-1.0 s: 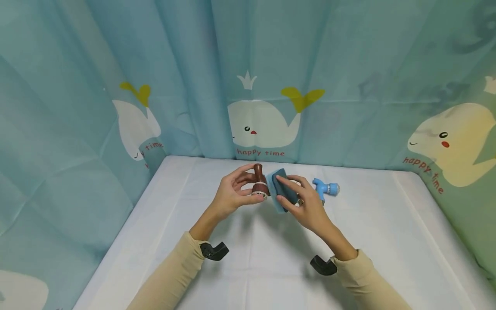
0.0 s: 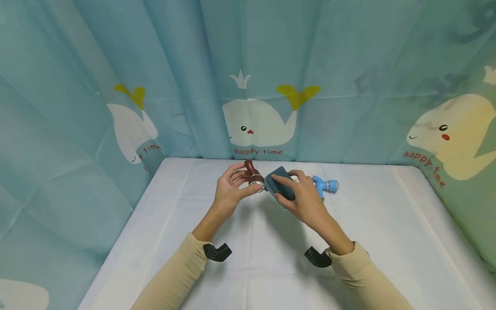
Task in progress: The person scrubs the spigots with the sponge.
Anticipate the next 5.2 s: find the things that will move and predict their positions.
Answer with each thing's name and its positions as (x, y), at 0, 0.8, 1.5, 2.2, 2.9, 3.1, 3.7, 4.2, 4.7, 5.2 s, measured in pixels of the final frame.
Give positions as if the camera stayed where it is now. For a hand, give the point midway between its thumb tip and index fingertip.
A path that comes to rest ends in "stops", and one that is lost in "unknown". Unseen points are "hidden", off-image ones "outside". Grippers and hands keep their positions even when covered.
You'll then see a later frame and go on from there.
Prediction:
brown spigot: (254, 176) (259, 191) (251, 172) (247, 167) (250, 167) (250, 171) (252, 183) (251, 183) (254, 189) (257, 198)
blue sponge with dark handle: (280, 184) (280, 193) (280, 181) (277, 173) (276, 178) (275, 184) (273, 189) (271, 192) (275, 187) (266, 181)
left hand: (253, 175) (259, 192) (247, 169) (237, 160) (239, 160) (242, 166) (250, 182) (247, 176) (253, 184) (254, 183)
right hand: (272, 184) (273, 189) (273, 180) (277, 176) (282, 169) (277, 175) (271, 185) (266, 186) (273, 183) (263, 185)

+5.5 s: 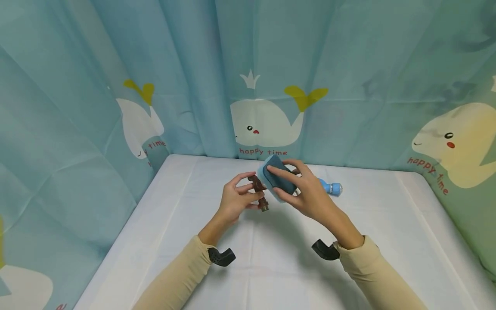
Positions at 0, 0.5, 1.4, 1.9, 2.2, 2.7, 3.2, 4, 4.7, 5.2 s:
brown spigot: (259, 189) (263, 191) (258, 187) (258, 188) (263, 190) (266, 191) (260, 187) (255, 187) (258, 183) (261, 201)
blue sponge with dark handle: (276, 177) (283, 176) (294, 182) (293, 184) (285, 182) (286, 183) (292, 184) (292, 189) (276, 196) (279, 187)
right hand: (271, 182) (275, 181) (289, 184) (288, 186) (285, 180) (285, 178) (292, 180) (292, 185) (274, 198) (273, 200)

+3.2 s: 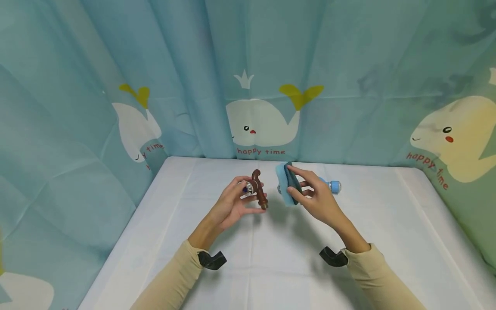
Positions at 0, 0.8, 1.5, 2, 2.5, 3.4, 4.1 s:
brown spigot: (257, 188) (252, 187) (255, 183) (258, 202) (258, 204) (254, 185) (259, 182)
blue sponge with dark handle: (288, 183) (289, 189) (272, 196) (275, 187) (274, 187) (312, 179) (345, 190)
left hand: (249, 181) (253, 186) (258, 189) (262, 191) (262, 197) (261, 186) (265, 179)
right hand: (289, 179) (289, 185) (271, 198) (270, 200) (269, 197) (306, 177) (338, 185)

